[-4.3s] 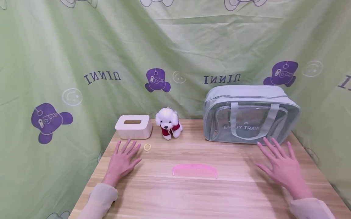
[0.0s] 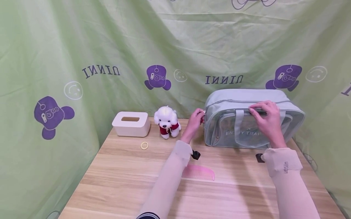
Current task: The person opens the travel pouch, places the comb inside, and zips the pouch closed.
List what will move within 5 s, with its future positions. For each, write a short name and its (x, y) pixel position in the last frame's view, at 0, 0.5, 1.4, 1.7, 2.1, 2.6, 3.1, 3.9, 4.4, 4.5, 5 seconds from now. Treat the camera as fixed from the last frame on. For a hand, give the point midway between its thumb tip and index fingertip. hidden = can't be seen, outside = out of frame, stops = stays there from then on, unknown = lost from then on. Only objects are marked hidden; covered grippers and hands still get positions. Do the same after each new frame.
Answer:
pale green travel pouch: (252, 119) (250, 121) (244, 125) stops
left hand: (205, 114) (208, 107) (215, 102) (214, 101) (215, 100) (224, 100) (223, 104) (215, 114) stops
right hand: (252, 108) (250, 110) (241, 114) (240, 114) (238, 115) (238, 114) (238, 114) (238, 113) (228, 102) (225, 102) (224, 106)

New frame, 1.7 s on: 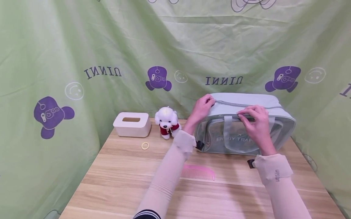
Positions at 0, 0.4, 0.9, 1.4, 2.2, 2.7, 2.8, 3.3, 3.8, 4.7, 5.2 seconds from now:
left hand: (214, 102) (215, 100) (224, 100) (223, 104) (214, 114) stops
right hand: (239, 115) (238, 115) (238, 114) (237, 114) (238, 113) (228, 102) (225, 103) (224, 106) (223, 107) (224, 108) (228, 105)

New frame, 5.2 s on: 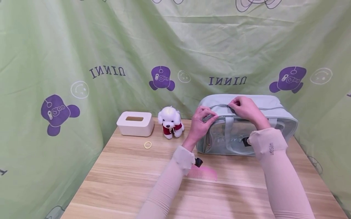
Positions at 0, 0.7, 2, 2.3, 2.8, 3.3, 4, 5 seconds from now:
right hand: (231, 105) (253, 102) (292, 105) (292, 105) (291, 106) (289, 107) (287, 107) (256, 109)

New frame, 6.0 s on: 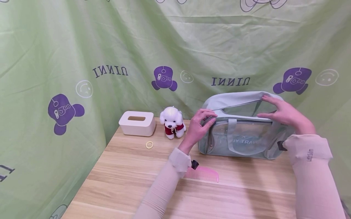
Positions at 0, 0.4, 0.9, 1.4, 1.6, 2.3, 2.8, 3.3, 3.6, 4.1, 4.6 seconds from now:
pink comb: (197, 173) (197, 173) (197, 173) (196, 172) (196, 173) (193, 167) (191, 161) (192, 132) (201, 118) (217, 105) (225, 107)
left hand: (217, 118) (213, 120) (184, 151) (184, 173) (183, 174) (181, 166) (178, 158) (173, 134) (181, 121) (201, 108) (215, 107)

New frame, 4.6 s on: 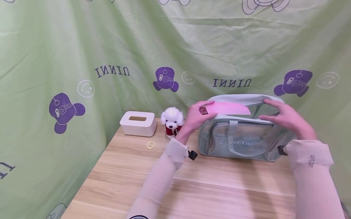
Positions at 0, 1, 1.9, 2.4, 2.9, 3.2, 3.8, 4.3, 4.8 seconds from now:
pink comb: (227, 108) (231, 143) stops
left hand: (216, 108) (224, 107) (219, 114) (217, 115) stops
right hand: (263, 108) (263, 108) (263, 108) (263, 108) (279, 104) (292, 106) (287, 110) stops

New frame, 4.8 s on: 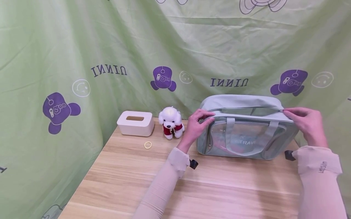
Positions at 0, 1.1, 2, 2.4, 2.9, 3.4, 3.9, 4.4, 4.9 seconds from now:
right hand: (285, 111) (290, 112) (294, 106) (287, 111) (288, 109) (287, 105) (287, 107) (276, 102) (256, 100)

